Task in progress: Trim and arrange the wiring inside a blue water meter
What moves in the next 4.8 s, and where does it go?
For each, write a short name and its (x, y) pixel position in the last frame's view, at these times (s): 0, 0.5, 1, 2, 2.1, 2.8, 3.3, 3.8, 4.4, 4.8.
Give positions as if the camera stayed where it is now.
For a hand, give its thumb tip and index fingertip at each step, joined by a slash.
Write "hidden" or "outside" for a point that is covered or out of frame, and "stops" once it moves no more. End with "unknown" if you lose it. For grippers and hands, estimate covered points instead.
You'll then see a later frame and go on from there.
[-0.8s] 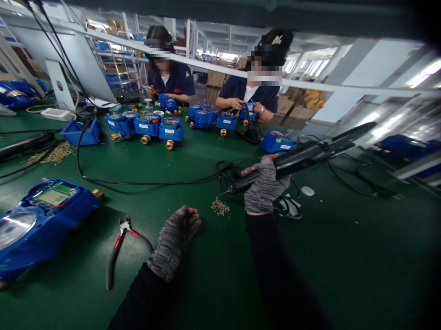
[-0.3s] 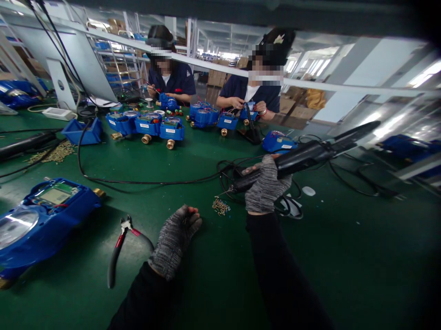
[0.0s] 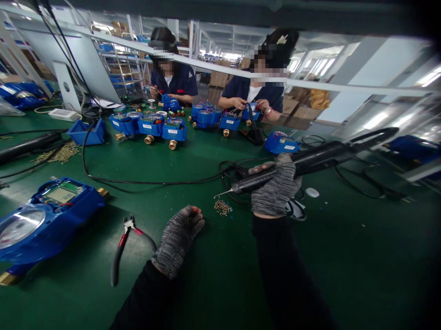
black electric screwdriver: (295, 166) (285, 162) (290, 163) (274, 163) (274, 163) (287, 166) (284, 164) (260, 165) (265, 164) (276, 163)
right hand: (281, 154)/(284, 157) (276, 150)/(272, 156) (275, 151)/(279, 155) (253, 157)/(261, 158) (253, 157)/(261, 158) (275, 153)/(279, 156) (271, 151)/(270, 160) (243, 156)/(251, 157) (249, 155)/(256, 157) (264, 151)/(265, 155)

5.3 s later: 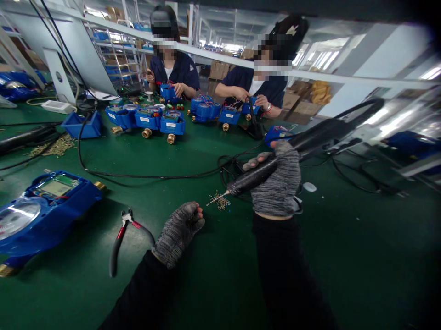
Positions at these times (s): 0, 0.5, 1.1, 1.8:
black electric screwdriver: (289, 154) (276, 152) (284, 151) (294, 153)
left hand: (196, 206)/(196, 205) (193, 204)/(192, 204) (193, 204)/(193, 204) (204, 210)/(204, 207)
right hand: (278, 141)/(277, 149) (255, 145)/(263, 147) (264, 143)/(272, 145) (286, 139)/(281, 151)

